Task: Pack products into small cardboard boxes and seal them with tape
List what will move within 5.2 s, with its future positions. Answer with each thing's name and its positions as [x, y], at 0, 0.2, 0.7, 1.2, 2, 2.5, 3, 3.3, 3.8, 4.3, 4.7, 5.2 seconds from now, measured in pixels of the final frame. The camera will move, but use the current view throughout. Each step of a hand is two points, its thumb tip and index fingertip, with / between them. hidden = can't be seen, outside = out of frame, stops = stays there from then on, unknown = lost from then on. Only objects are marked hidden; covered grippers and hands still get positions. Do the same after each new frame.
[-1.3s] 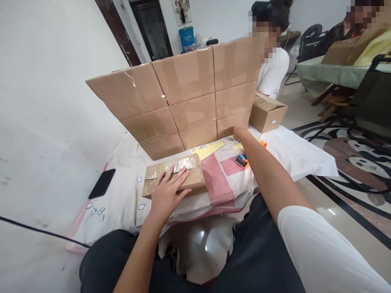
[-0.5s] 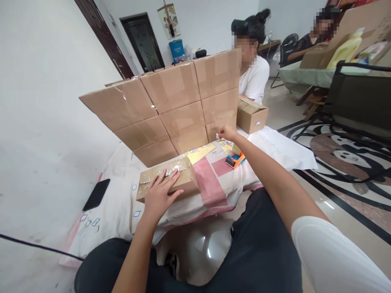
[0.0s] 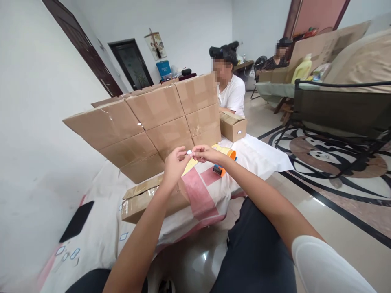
small white label sticker: [189, 152] [194, 153] [208, 141] [210, 145] [188, 177] [185, 193] [183, 195] [181, 202] [177, 209] [177, 207] [178, 206] hidden
left hand: [191, 156]/[187, 149] [193, 151]/[192, 150] [203, 148]/[203, 145] [209, 144]/[209, 145] [138, 184]/[132, 186] [142, 186]/[139, 186] [143, 186]/[140, 184] [144, 199]/[138, 196] [177, 213]/[160, 207] [176, 213]/[161, 206] stops
right hand: [192, 155]/[194, 157] [195, 152]/[196, 155] [210, 143]/[211, 146] [208, 147]/[211, 150] [191, 182]/[193, 182] [187, 193]/[187, 195] [182, 196]/[178, 180] [180, 203]/[179, 188] [177, 207]/[178, 195] [178, 202]/[180, 194] [176, 207]/[180, 194] [177, 210]/[181, 194]

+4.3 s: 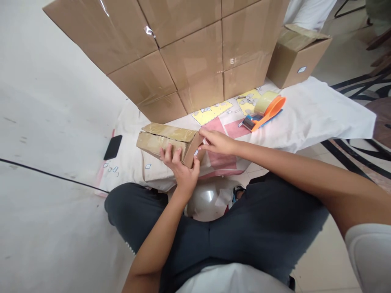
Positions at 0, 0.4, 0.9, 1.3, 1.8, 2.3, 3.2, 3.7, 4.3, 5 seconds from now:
right hand: [198, 149]/[201, 142] [195, 153]/[200, 141] [196, 156]/[202, 142] [196, 156]/[203, 142] [197, 156]/[203, 143] [196, 154]/[203, 142] [196, 154]/[203, 142] [198, 143]/[200, 134] [208, 131]/[210, 119] unknown

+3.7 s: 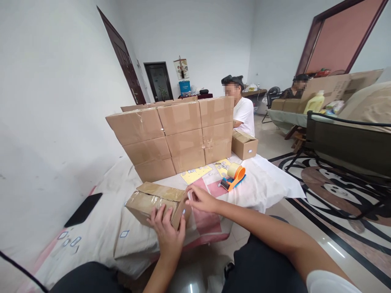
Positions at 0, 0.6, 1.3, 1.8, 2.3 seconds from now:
small taped cardboard box: [158, 206] [158, 205] [158, 209] [158, 209] [165, 191]
small white label sticker: [183, 212] [183, 212] [183, 216] [180, 217] [190, 198]
left hand: [180, 214]/[172, 207] [180, 214]/[172, 208] [178, 217]/[169, 212] [175, 219]/[167, 210] [173, 228]/[174, 226]
right hand: [185, 202]/[187, 193] [194, 190]/[195, 181] unknown

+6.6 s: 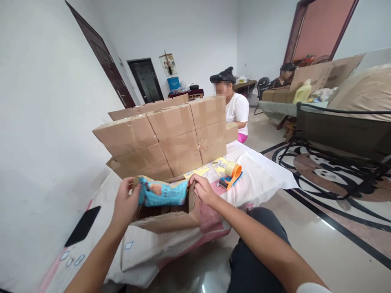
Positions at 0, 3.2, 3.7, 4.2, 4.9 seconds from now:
cardboard box with loose flaps: [164, 210] [177, 206] [176, 205] [177, 204] [180, 205]
orange and blue tape dispenser: [231, 177] [228, 176] [230, 169] [228, 172] [214, 195]
right hand: [195, 185]/[191, 187] [235, 169]/[233, 173] [244, 160]/[233, 160] [239, 163]/[236, 164] [212, 189]/[210, 183]

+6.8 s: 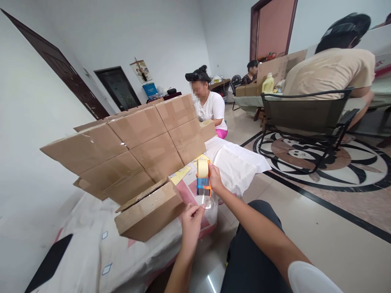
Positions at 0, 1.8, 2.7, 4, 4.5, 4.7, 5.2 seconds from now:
strip of clear tape: [205, 202] [206, 204] [203, 206] [200, 207] [197, 207] [196, 201] [197, 204]
left hand: [203, 205]/[205, 215] [203, 205]/[200, 220] [201, 204]/[201, 218] [196, 206]/[194, 222] [193, 207]/[189, 223] [194, 206]/[190, 223] [193, 204]/[186, 221]
right hand: [209, 162]/[205, 166] [209, 164]/[205, 168] [202, 170]/[202, 167] stops

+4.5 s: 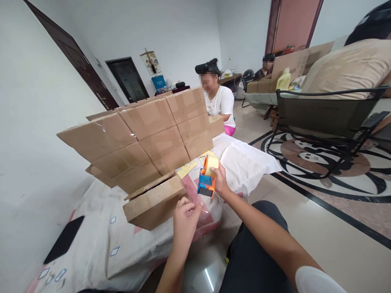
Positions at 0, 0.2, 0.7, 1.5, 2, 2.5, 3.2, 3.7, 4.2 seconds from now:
orange and blue tape dispenser: [208, 176] [209, 175] [209, 176] [208, 179] [206, 181] [203, 180] [195, 189] [222, 165] [212, 173]
strip of clear tape: [204, 203] [203, 197] [204, 200] [204, 203] [205, 206] [200, 205] [187, 224] [161, 213] [145, 217]
left hand: [200, 202]/[195, 218] [200, 201]/[196, 217] [199, 199]/[192, 215] [201, 199]/[194, 214] [203, 203]/[195, 215] [199, 204]/[190, 214] [186, 223]/[180, 227] [162, 222]/[164, 221] [148, 223]/[150, 213]
right hand: [211, 168]/[210, 165] [212, 167]/[211, 163] [212, 169]/[211, 164] [213, 171]/[209, 166] [211, 170]/[209, 164] [207, 171]/[205, 165] [201, 172]/[200, 169] [227, 153]/[226, 151] [209, 163]/[214, 163]

